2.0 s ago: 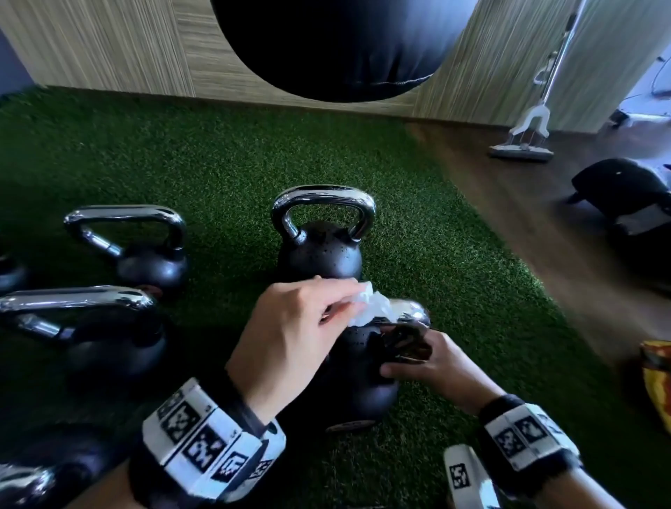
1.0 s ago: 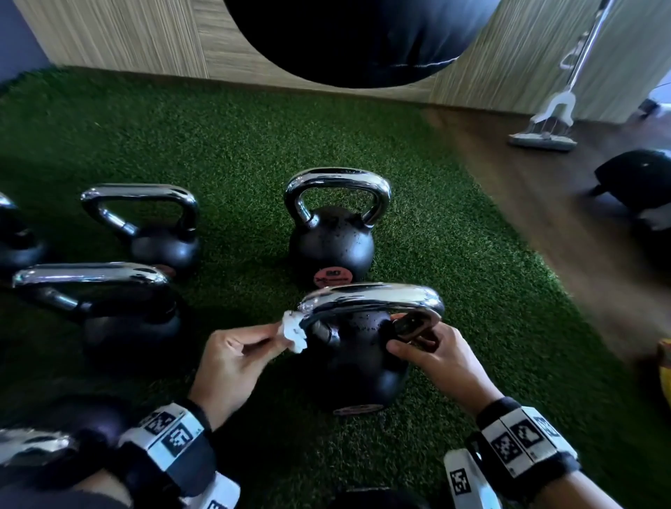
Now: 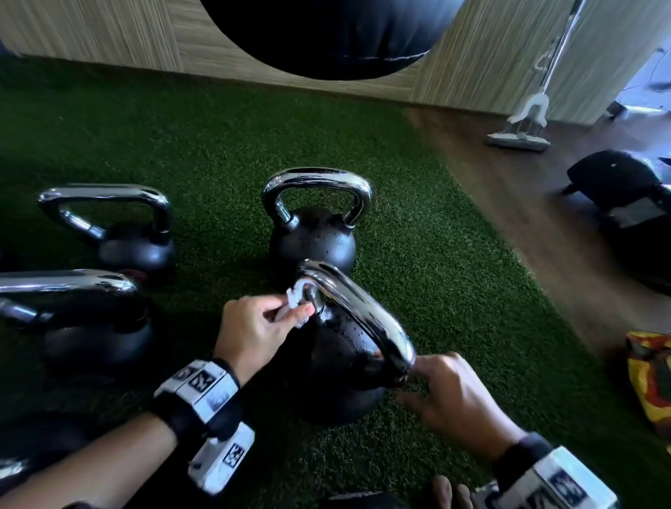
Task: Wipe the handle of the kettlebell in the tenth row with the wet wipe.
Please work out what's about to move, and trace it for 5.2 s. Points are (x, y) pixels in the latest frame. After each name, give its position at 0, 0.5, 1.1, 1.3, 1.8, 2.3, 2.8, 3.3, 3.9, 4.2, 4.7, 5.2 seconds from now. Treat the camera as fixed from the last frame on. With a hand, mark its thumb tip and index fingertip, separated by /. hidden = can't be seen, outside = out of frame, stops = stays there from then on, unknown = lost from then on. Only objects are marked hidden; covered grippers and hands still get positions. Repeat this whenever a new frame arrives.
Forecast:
white wet wipe: (297, 299) (318, 292) (324, 259) (337, 272) (324, 383) (323, 384) (308, 305) (345, 308) (411, 312) (398, 325) (359, 300) (367, 280)
black kettlebell with chrome handle: (340, 352) (333, 343) (331, 345) (332, 346) (334, 335) (332, 335) (323, 354) (323, 354) (345, 339) (343, 337) (341, 341) (340, 335)
left hand: (313, 306)/(287, 325) (319, 291)/(318, 308) (324, 275)/(329, 269) (333, 284)/(334, 272) (330, 375)/(327, 366) (320, 386)/(323, 379) (310, 312)/(303, 298) (319, 337)/(312, 303) (363, 386)/(325, 307) (347, 387)/(334, 330) (338, 404)/(337, 295) (339, 406)/(338, 299)
right hand: (402, 401)/(389, 375) (342, 353)/(349, 305) (336, 356)/(350, 306) (336, 353)/(350, 306) (338, 355)/(349, 312) (340, 353)/(351, 317) (368, 283)/(366, 273) (355, 315)/(348, 298) (421, 310)/(421, 300) (405, 322)/(409, 315) (350, 304)/(357, 290) (362, 282)/(367, 266)

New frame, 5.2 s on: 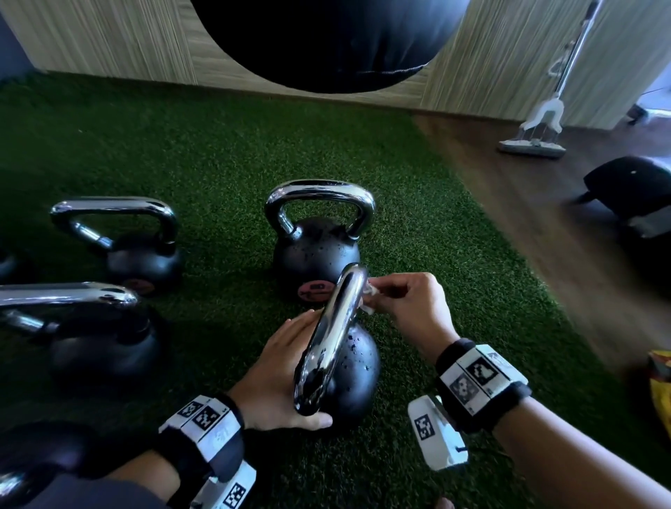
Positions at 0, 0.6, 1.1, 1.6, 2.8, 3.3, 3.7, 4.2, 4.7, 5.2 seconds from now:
white wet wipe: (368, 295) (344, 346) (322, 416) (331, 396) (355, 322) (364, 301) (324, 308) (381, 313) (368, 282) (390, 304)
black kettlebell with chrome handle: (335, 355) (335, 371) (335, 350) (328, 355) (335, 359) (336, 357) (339, 356) (339, 358) (343, 354) (343, 371)
left hand: (336, 426)/(335, 316) (336, 422)/(336, 316) (342, 425)/(338, 324) (336, 426)/(337, 320) (336, 418)/(324, 319) (332, 422)/(327, 314) (334, 426)/(322, 313) (315, 418)/(325, 314) (348, 384)/(350, 313) (311, 386)/(365, 299)
right hand: (362, 296)/(368, 280) (344, 350)/(353, 333) (322, 420)/(336, 405) (332, 380)/(326, 374) (336, 349)/(349, 330) (352, 315)/(369, 310) (354, 306)/(364, 308) (368, 314)/(376, 301) (359, 293)/(337, 270) (383, 317)/(376, 298)

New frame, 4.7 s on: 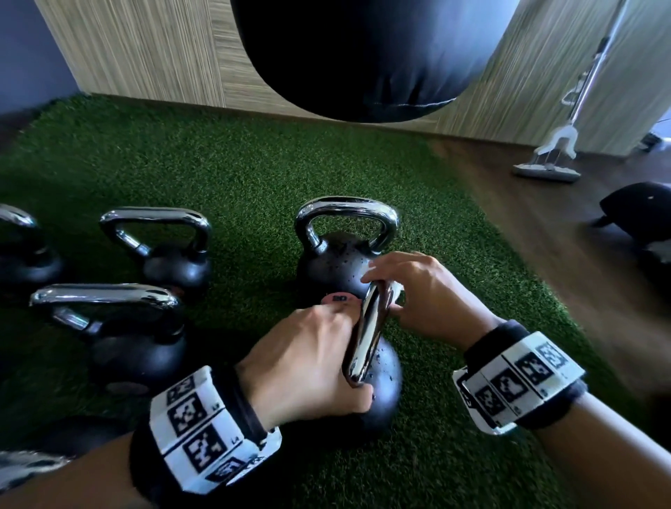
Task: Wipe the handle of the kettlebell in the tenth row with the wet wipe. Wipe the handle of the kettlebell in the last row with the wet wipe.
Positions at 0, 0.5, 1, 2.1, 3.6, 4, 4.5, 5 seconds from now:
white wet wipe: (395, 293) (418, 314) (447, 341) (374, 193) (386, 248) (393, 245) (368, 203) (353, 189)
black kettlebell with chrome handle: (369, 362) (369, 379) (367, 386) (355, 333) stops
black kettlebell with chrome handle and red label: (340, 254) (340, 254) (340, 254) (352, 260) (350, 257) (357, 254) stops
left hand: (381, 386)/(382, 320) (345, 388)/(396, 307) (342, 358)/(393, 309) (337, 313)/(353, 239) (352, 304)/(350, 243) (351, 238)/(367, 228) (371, 191)/(376, 196) (351, 187)/(351, 178)
right hand: (387, 303)/(366, 281) (410, 327)/(404, 308) (420, 367)/(421, 346) (374, 197)/(370, 179) (392, 256)/(391, 249) (397, 256)/(400, 244) (365, 212)/(381, 147) (372, 259)/(373, 245)

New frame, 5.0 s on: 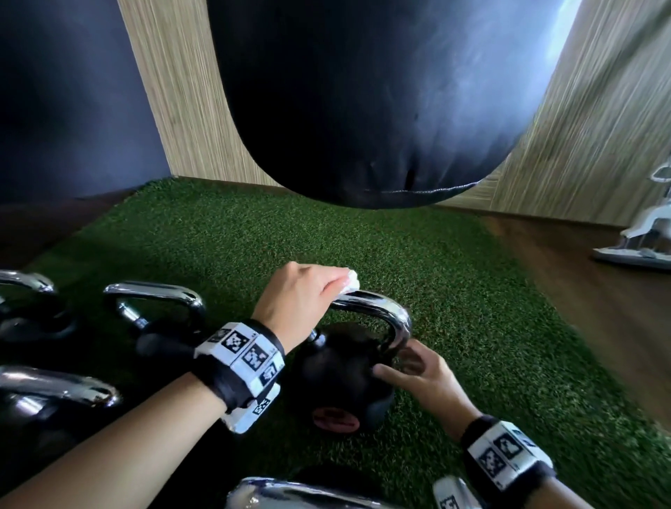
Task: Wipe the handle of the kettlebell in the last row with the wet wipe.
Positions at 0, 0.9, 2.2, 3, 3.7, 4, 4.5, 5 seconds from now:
white wet wipe: (350, 281) (290, 311) hidden (342, 275) (323, 354) (325, 390) (305, 298) (356, 293)
left hand: (346, 278)/(349, 268) (279, 297)/(288, 299) (335, 299)/(324, 317) (335, 287)/(337, 274) (318, 365)/(325, 353) (322, 384)/(327, 372) (289, 300)/(293, 289) (346, 281)/(354, 287)
right hand: (373, 370)/(383, 348) (366, 359)/(374, 342) (355, 343)/(364, 324) (361, 342)/(364, 327) (361, 342)/(364, 327) (361, 343)/(364, 329) (366, 309)/(368, 280) (360, 305)/(363, 278)

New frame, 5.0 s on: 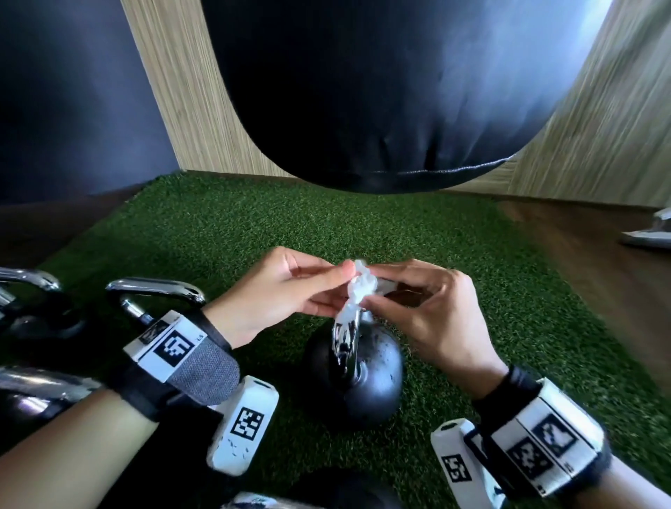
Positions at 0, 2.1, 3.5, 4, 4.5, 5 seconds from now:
white wet wipe: (361, 287) (360, 352) (366, 308) (370, 293) (372, 283) (376, 339)
left hand: (349, 273)/(358, 280) (358, 418)/(350, 332) (371, 412)/(356, 312) (369, 411)/(359, 314) unknown
right hand: (365, 300)/(368, 269) (366, 361)/(366, 346) (362, 327)/(359, 315) (365, 308)/(374, 299) (361, 296)/(376, 291) (371, 335)/(365, 333)

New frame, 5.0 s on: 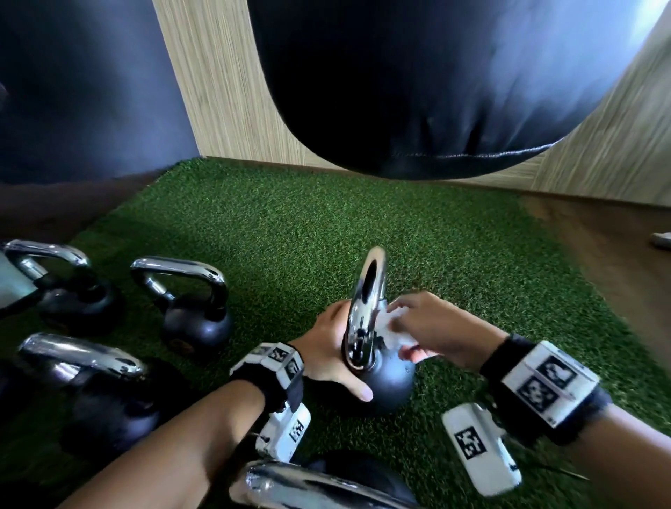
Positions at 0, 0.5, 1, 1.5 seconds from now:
white wet wipe: (392, 326) (400, 322) (411, 316) (439, 306)
left hand: (368, 398)/(370, 304) (362, 260)/(406, 260) (358, 262)/(362, 265) (338, 296)/(328, 279)
right hand: (387, 322)/(381, 320) (331, 331)/(366, 320) (377, 339)/(400, 335) (415, 313)/(422, 305)

